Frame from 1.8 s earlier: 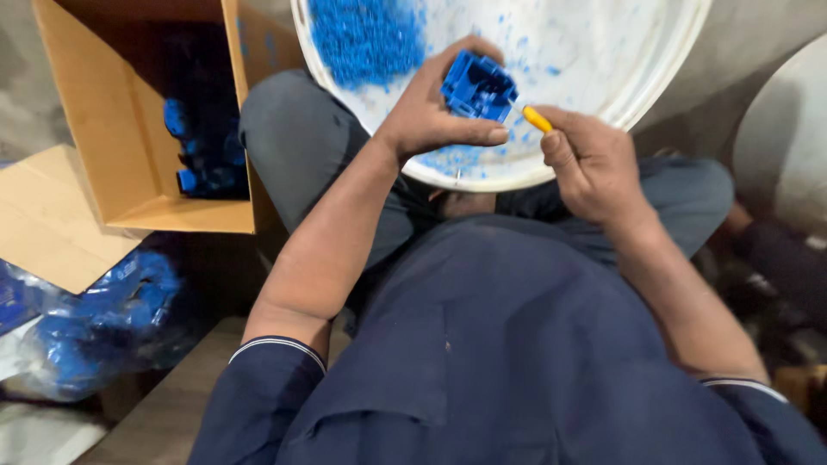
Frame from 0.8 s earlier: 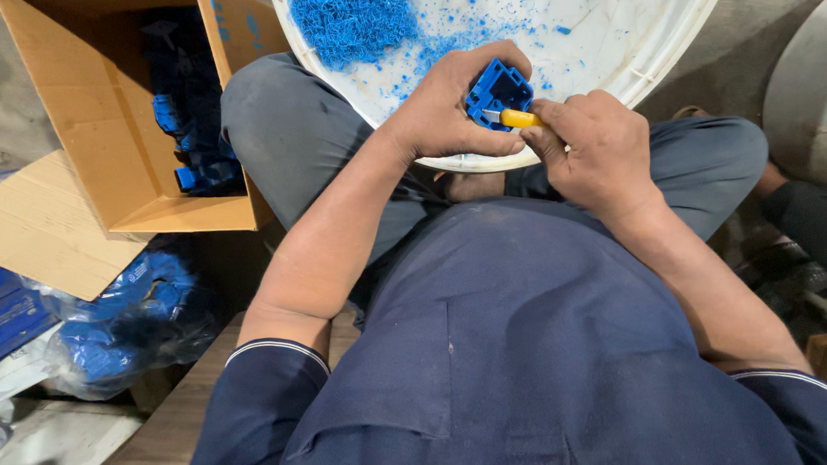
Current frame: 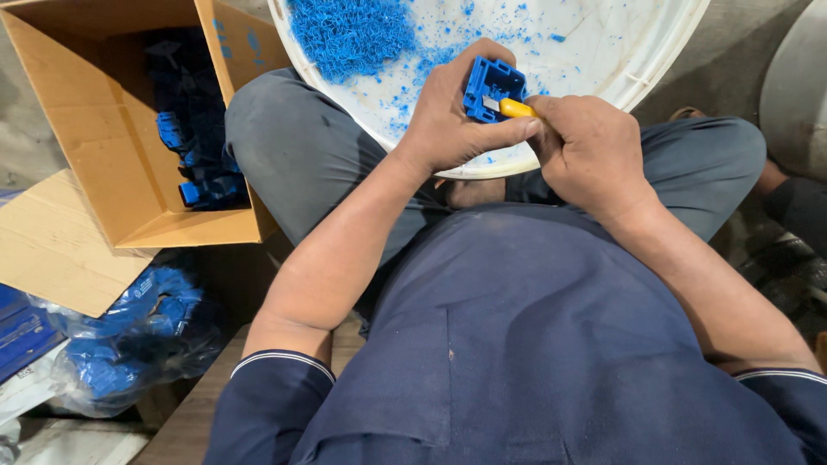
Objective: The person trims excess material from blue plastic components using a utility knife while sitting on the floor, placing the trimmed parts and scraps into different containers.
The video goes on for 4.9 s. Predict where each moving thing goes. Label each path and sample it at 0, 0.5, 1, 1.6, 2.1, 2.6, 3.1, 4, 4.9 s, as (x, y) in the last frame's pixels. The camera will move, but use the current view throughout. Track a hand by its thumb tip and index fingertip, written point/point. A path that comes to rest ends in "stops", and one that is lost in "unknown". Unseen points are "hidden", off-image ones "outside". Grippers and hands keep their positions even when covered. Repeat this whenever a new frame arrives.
blue plastic housing: (494, 92) (497, 95) (502, 90) (505, 98) (507, 103) (505, 96) stops
yellow utility knife: (516, 108) (518, 99) (537, 107) (536, 112) (533, 108) (538, 113) (536, 114) (540, 105) (538, 106)
left hand: (536, 130)/(511, 77) (547, 122)/(508, 73) (550, 131)/(521, 70) (543, 141)/(526, 73) (547, 139)/(522, 74) (536, 132)/(523, 75) (537, 133)/(525, 78) (520, 118)/(519, 66) (521, 123)/(521, 72)
right hand: (528, 128)/(531, 104) (533, 118)/(527, 95) (550, 114)/(545, 106) (541, 119)/(546, 108) (540, 118)/(545, 108) (541, 122)/(546, 108) (539, 122)/(546, 115) (548, 105)/(554, 116) (546, 106)/(551, 116)

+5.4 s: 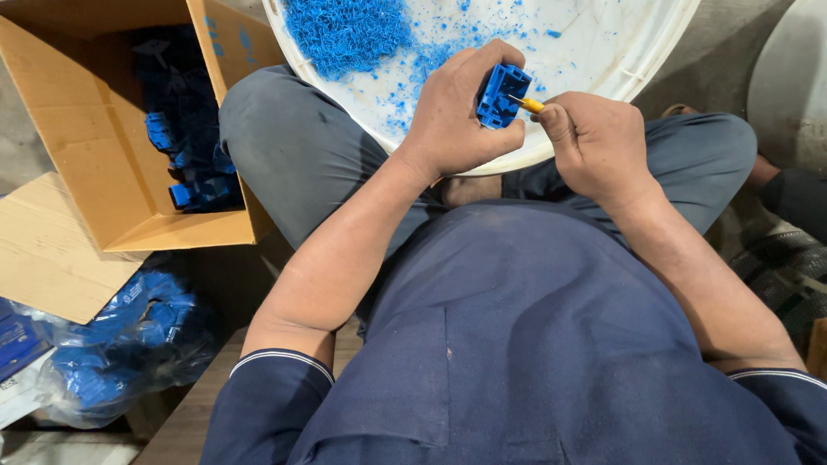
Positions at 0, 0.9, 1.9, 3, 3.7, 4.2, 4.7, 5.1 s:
yellow utility knife: (532, 105) (527, 109) (522, 103) (515, 110) (517, 104) (531, 107) (524, 110) (522, 111)
left hand: (515, 123)/(513, 69) (514, 124)/(513, 75) (534, 126)/(499, 72) (532, 128)/(507, 79) (531, 125)/(499, 76) (530, 128)/(502, 74) stops
right hand: (540, 104)/(545, 116) (534, 109)/(536, 121) (536, 104)/(533, 120) (527, 109)/(523, 141) (527, 117)/(524, 102) (535, 112)/(535, 106) (530, 119)/(537, 113) (528, 115)/(536, 116)

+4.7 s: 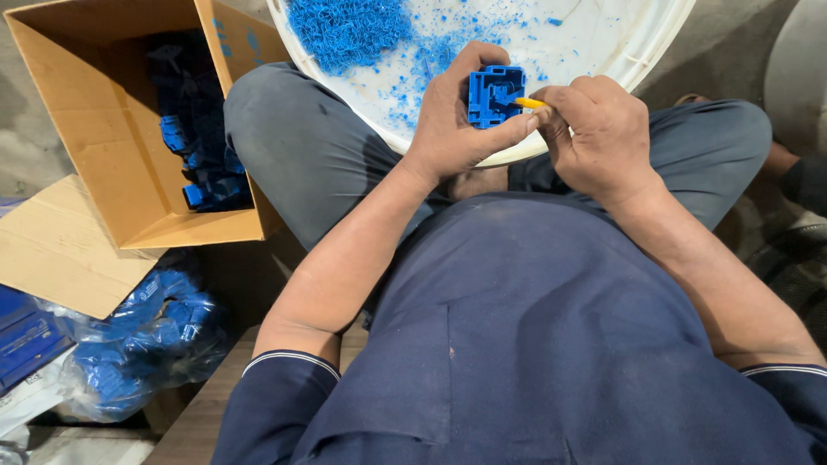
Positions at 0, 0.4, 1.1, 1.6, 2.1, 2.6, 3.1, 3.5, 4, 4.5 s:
yellow utility knife: (530, 103) (528, 104) (531, 103) (532, 104) (532, 106) (532, 107) (528, 111) (521, 120) stops
left hand: (533, 125)/(509, 72) (533, 123)/(509, 73) (536, 121)/(514, 73) (534, 123)/(513, 71) (535, 126)/(514, 76) (533, 127)/(513, 77) (525, 134)/(515, 79) (518, 141)/(516, 87) (512, 148)/(512, 86) (509, 156)/(516, 94)
right hand: (536, 112)/(543, 105) (534, 108)/(542, 109) (539, 110)/(539, 102) (536, 112)/(542, 100) (535, 111)/(540, 98) (535, 113)/(544, 104) (532, 116)/(548, 123) (528, 126)/(536, 129) (528, 132)/(537, 117) (525, 137)/(539, 116)

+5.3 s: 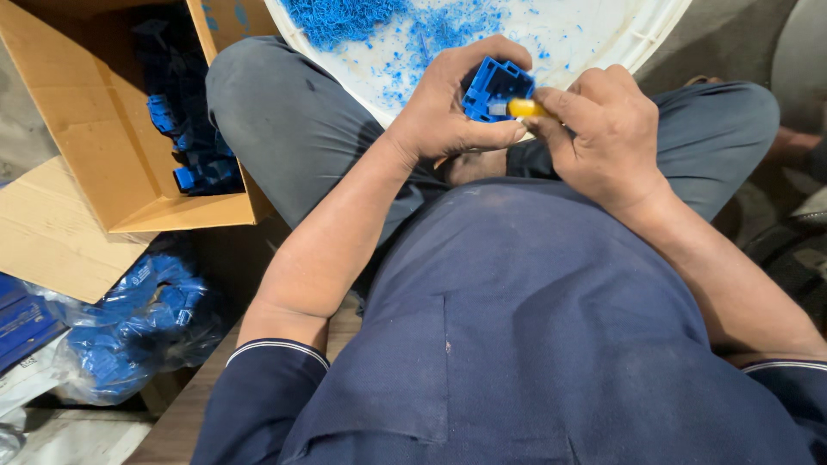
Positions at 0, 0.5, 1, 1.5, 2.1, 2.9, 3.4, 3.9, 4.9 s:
yellow utility knife: (523, 107) (530, 114) (525, 116) (526, 111) (526, 106) (520, 121) (523, 112) (530, 107) (576, 80)
left hand: (520, 138)/(527, 74) (517, 142)/(523, 76) (514, 147)/(523, 83) (522, 140)/(524, 75) (519, 141)/(518, 73) (519, 146)/(522, 86) (523, 142)/(523, 75) (520, 139)/(519, 73) (513, 118)/(494, 54)
right hand: (539, 118)/(541, 102) (533, 124)/(545, 109) (530, 132)/(542, 107) (532, 124)/(543, 108) (535, 116)/(538, 103) (529, 126)/(536, 123) (528, 119)/(539, 118) (532, 115)/(538, 108) (587, 86)/(575, 87)

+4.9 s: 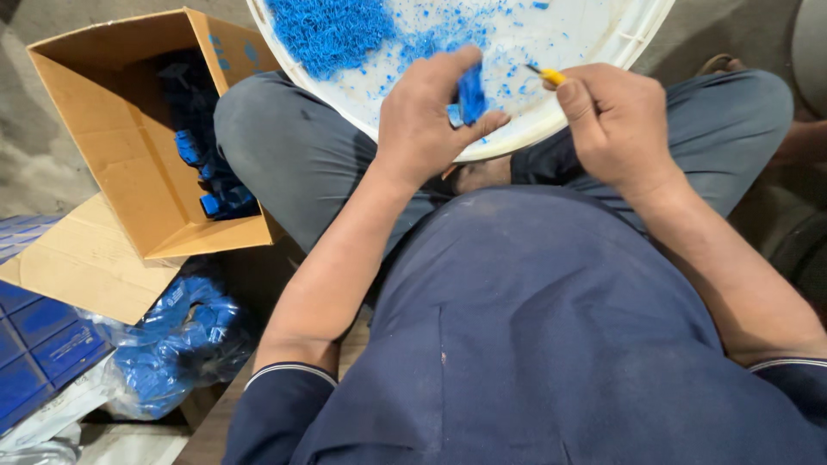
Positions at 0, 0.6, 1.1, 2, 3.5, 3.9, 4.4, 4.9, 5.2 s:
blue plastic housing: (468, 97) (505, 124) (508, 116) (489, 78) (470, 70) (468, 64) (454, 55) (474, 94) (474, 99)
yellow utility knife: (554, 78) (592, 83) (595, 82) (547, 82) (528, 48) (522, 70) (539, 56) (527, 61) (528, 70)
left hand: (499, 121)/(470, 62) (517, 152)/(507, 86) (522, 148)/(502, 88) (496, 106)/(483, 40) (472, 83)/(461, 42) (467, 76)/(456, 36) (475, 79)/(453, 25) (464, 58)/(481, 46) (465, 60)/(485, 47)
right hand: (564, 83)/(556, 84) (583, 94)/(586, 79) (585, 97)/(587, 74) (522, 114)/(532, 59) (525, 50)/(524, 38) (520, 76)/(519, 64) (542, 61)/(529, 50) (482, 97)/(529, 73) (484, 96)/(543, 83)

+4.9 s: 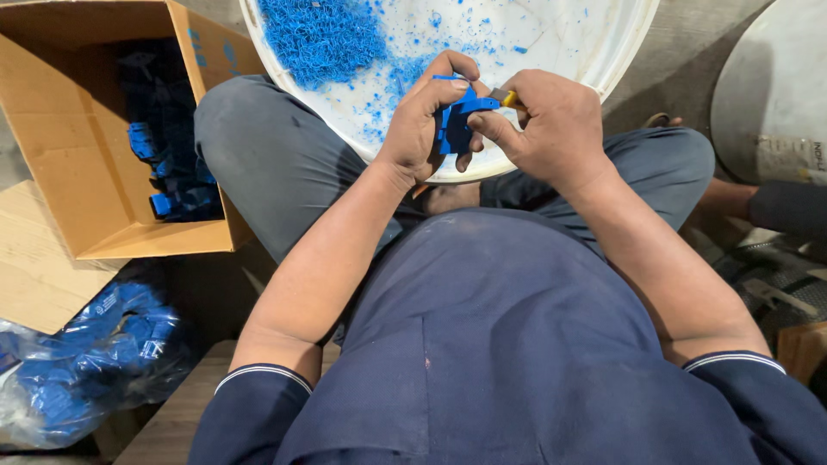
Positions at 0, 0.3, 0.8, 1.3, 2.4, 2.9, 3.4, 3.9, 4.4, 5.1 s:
blue plastic housing: (461, 119) (460, 123) (462, 129) (462, 127) (469, 171) (1, 195) hidden hidden hidden hidden
yellow utility knife: (509, 98) (509, 106) (512, 111) (514, 118) (536, 151) (558, 149) (562, 164) (544, 160) (528, 165) outside
left hand: (457, 86)/(471, 78) (457, 87)/(475, 80) (463, 88)/(476, 90) (464, 87)/(475, 91) (477, 136)/(490, 136) (35, 175)/outside outside outside outside/(540, 453) outside
right hand: (467, 123)/(508, 109) (469, 123)/(519, 120) (469, 125)/(524, 126) (475, 121)/(518, 131) (512, 160)/(500, 152) (533, 129)/(524, 121) (538, 154)/(529, 148) (522, 154)/(515, 148) (508, 175)/(507, 163) outside

